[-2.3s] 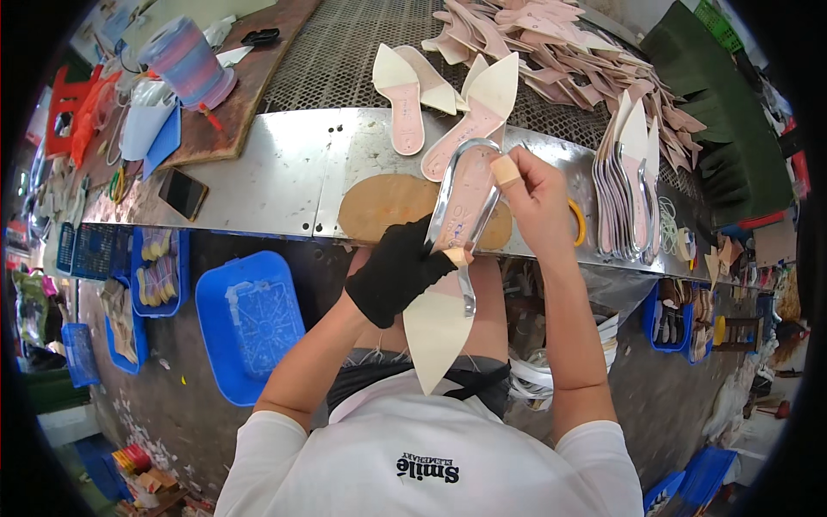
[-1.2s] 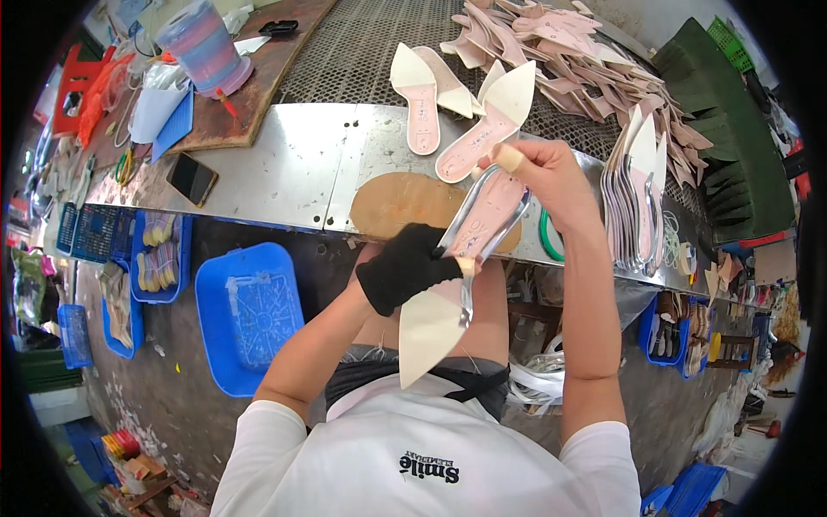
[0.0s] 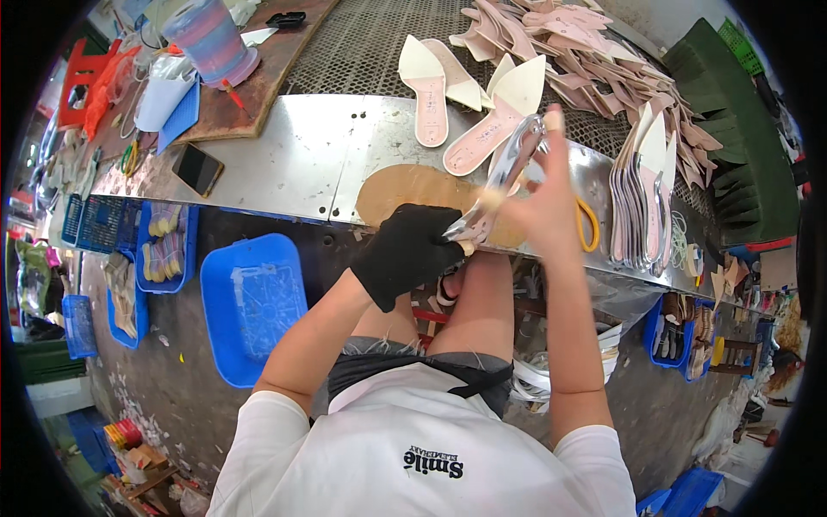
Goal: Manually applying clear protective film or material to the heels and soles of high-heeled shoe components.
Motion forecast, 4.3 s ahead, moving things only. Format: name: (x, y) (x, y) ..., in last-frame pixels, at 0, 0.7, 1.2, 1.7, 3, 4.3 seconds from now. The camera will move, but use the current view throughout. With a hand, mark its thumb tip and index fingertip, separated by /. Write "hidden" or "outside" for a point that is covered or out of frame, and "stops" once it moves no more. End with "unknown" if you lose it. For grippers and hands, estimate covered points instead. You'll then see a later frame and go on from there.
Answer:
pink and cream pointed insole with silver edging: (485, 207) (479, 230) (484, 224) (461, 210) (512, 163) (677, 198)
long silver strip with white backing: hidden hidden hidden hidden (473, 210) (426, 161)
left hand: (464, 254)/(460, 236) (451, 272)/(453, 249) (440, 280)/(447, 253) (431, 252)/(438, 224) (479, 155)/(481, 160) (427, 158)/(438, 160)
right hand: (502, 152)/(542, 117) (542, 128)/(540, 128) (546, 127)/(538, 137) (549, 140)/(549, 120) (525, 245)/(553, 195) (688, 207)/(695, 206)

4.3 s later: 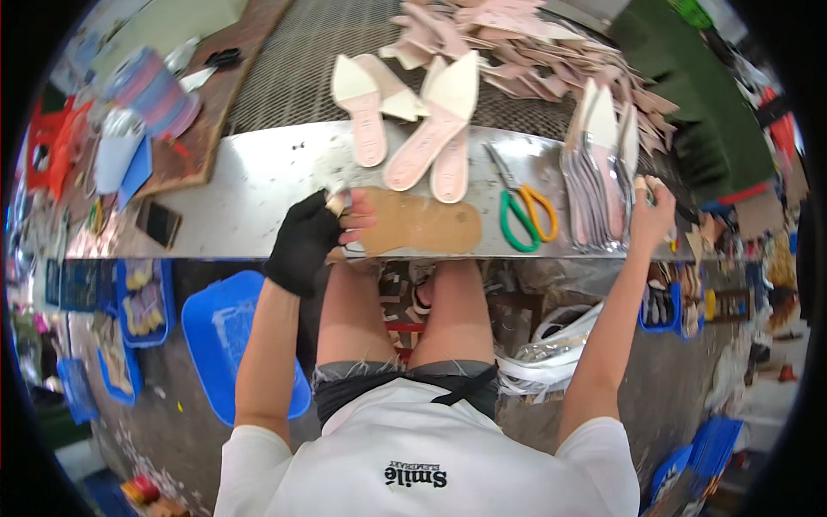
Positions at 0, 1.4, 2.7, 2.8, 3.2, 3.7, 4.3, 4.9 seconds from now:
pink and cream pointed insole: (437, 127) (437, 127) (437, 127) (324, 234) (330, 225) (326, 229) (339, 225) (369, 229)
long silver strip with white backing: (342, 202) (376, 211) (371, 320) (400, 316) (392, 285) (361, 258) (367, 249) (406, 257)
left hand: (341, 200)/(356, 197) (328, 230)/(331, 217) (328, 238)/(322, 208) (293, 211)/(291, 187) (296, 231)/(292, 207) (305, 230)/(301, 212) (315, 224)/(320, 207) (344, 217)/(351, 200)
right hand: (642, 183)/(650, 179) (377, 222)/(364, 215) (401, 268)/(392, 263) (434, 251)/(429, 258) (416, 233)/(409, 231) (336, 210)/(335, 205) (347, 211)/(345, 203) (394, 224)/(394, 211)

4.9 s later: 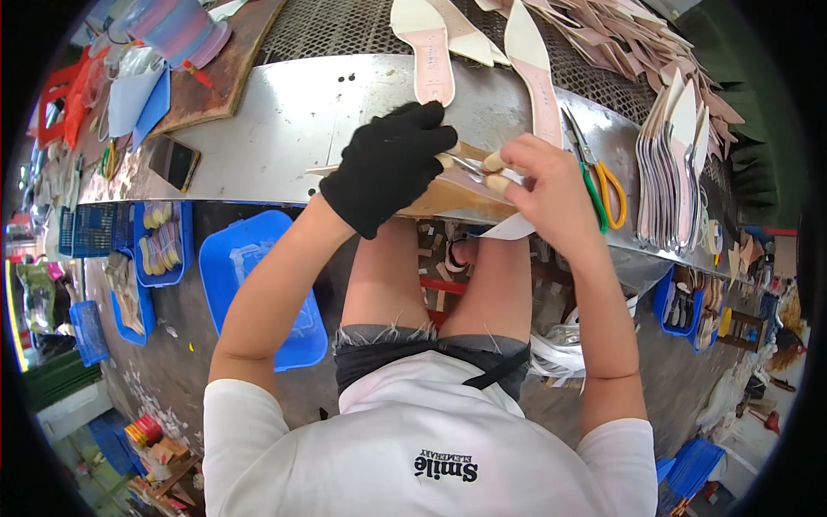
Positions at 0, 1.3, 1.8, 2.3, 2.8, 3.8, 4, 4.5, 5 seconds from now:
pink and cream pointed insole: (459, 181) (463, 267) (392, 324) (410, 259) (420, 237) (400, 234) (403, 229) (402, 280) (402, 242)
scissors with green and yellow handles: (593, 172) (593, 172) (593, 172) (593, 172) (593, 172) (593, 172) (593, 172) (595, 177) (518, 303)
long silver strip with white backing: (509, 227) (535, 268) (528, 275) (485, 223) (446, 202) (484, 235) (480, 248) (449, 246) (424, 173)
left hand: (433, 160)/(448, 139) (463, 292)/(470, 250) (412, 343)/(408, 320) (396, 217)/(415, 180) (386, 146)/(415, 140) (400, 197)/(426, 190) (398, 189)/(416, 184) (348, 205)/(394, 223) (338, 185)/(374, 181)
right hand: (497, 182)/(500, 165) (559, 245)/(546, 240) (588, 302)/(582, 291) (471, 272)/(493, 265) (466, 235)/(494, 228) (508, 242)/(503, 230) (505, 263)/(500, 250) (607, 213)/(624, 196) (487, 360)/(517, 311)

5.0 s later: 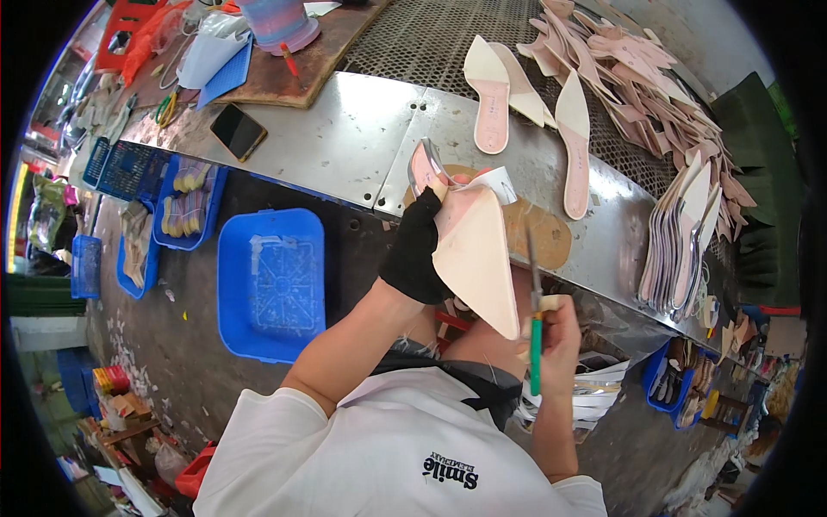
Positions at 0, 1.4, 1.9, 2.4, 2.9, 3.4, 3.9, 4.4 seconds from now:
pink and cream pointed insole: (465, 233) (515, 198) (535, 237) (532, 251) (532, 250) (533, 266) (524, 247) (532, 250)
scissors with green and yellow handles: (535, 308) (606, 242) stops
left hand: (434, 177)/(458, 183) (532, 216)/(516, 190) (534, 212)/(524, 209) (538, 247)/(528, 234) (536, 249)/(525, 241) (527, 257)/(524, 256) (536, 245)/(533, 183) (516, 264)/(529, 217)
right hand: (511, 339)/(537, 307) (541, 246)/(551, 257) (541, 226)/(559, 246) (600, 174)/(595, 190) (585, 182)/(584, 167) (602, 155)/(566, 149) (577, 193)/(589, 151) (604, 166)/(602, 144)

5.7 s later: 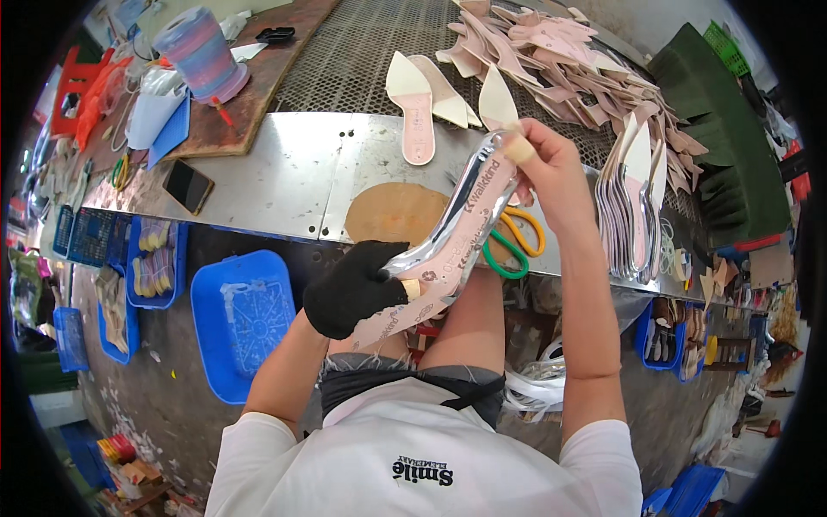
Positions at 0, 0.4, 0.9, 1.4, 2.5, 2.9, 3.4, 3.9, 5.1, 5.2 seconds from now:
pink and cream pointed insole: (452, 246) (420, 240) (433, 201) (459, 190) hidden hidden hidden hidden hidden hidden
long silver strip with white backing: hidden hidden (391, 275) (427, 256) (457, 244) (429, 257) (342, 191) (354, 234) (438, 281) (428, 271)
left hand: (417, 293)/(422, 256) (396, 266)/(404, 239) (409, 222)/(413, 219) (429, 189)/(428, 216) (449, 223)/(460, 205) (404, 173)/(413, 175) (274, 72)/(287, 69) (282, 84)/(287, 85) (444, 266)/(441, 256) (429, 247)/(428, 236)
right hand: (501, 140)/(498, 149) (517, 170)/(516, 143) (448, 244)/(445, 244) (469, 251)/(497, 201) (451, 232)/(442, 203) (424, 199)/(425, 187) (390, 274)/(379, 274) (416, 358)/(417, 354) (453, 220)/(458, 198) (460, 212)/(466, 191)

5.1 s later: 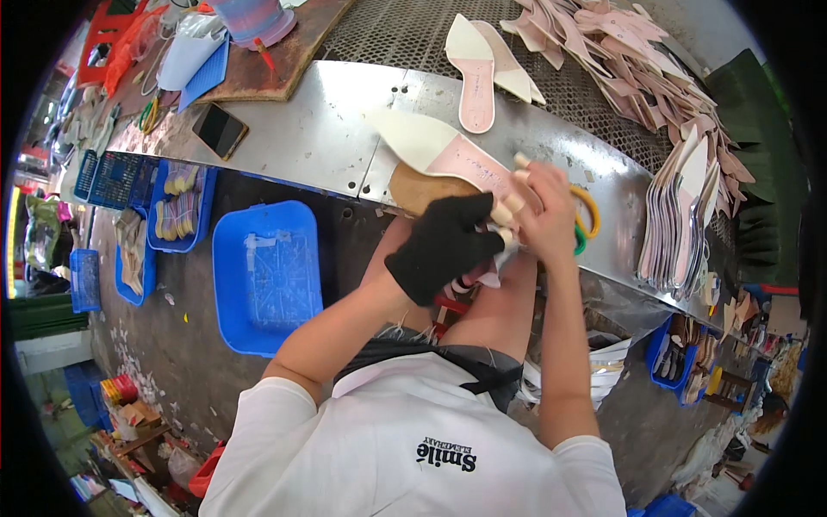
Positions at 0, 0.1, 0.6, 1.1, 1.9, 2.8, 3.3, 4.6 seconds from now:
pink and cream pointed insole: (455, 155) (455, 155) (451, 169) (427, 176) (453, 171) (507, 181) (522, 191) (508, 222)
long silver strip with white backing: (495, 262) (486, 250) (504, 284) (451, 155) (476, 194) (535, 177) (569, 235) (552, 205)
left hand: (503, 246)/(502, 235) (491, 223)/(492, 210) (422, 150)/(427, 124) (417, 170)/(424, 149) (434, 159)/(444, 145) (503, 168)/(513, 158) (522, 195)/(539, 176) (521, 165)/(524, 197)
right hand: (514, 197)/(522, 174) (522, 190)/(532, 168) (541, 209)/(535, 207) (461, 162)/(461, 154) (474, 157)/(475, 155) (553, 183)/(551, 177) (559, 207)/(561, 196) (542, 235)/(548, 238)

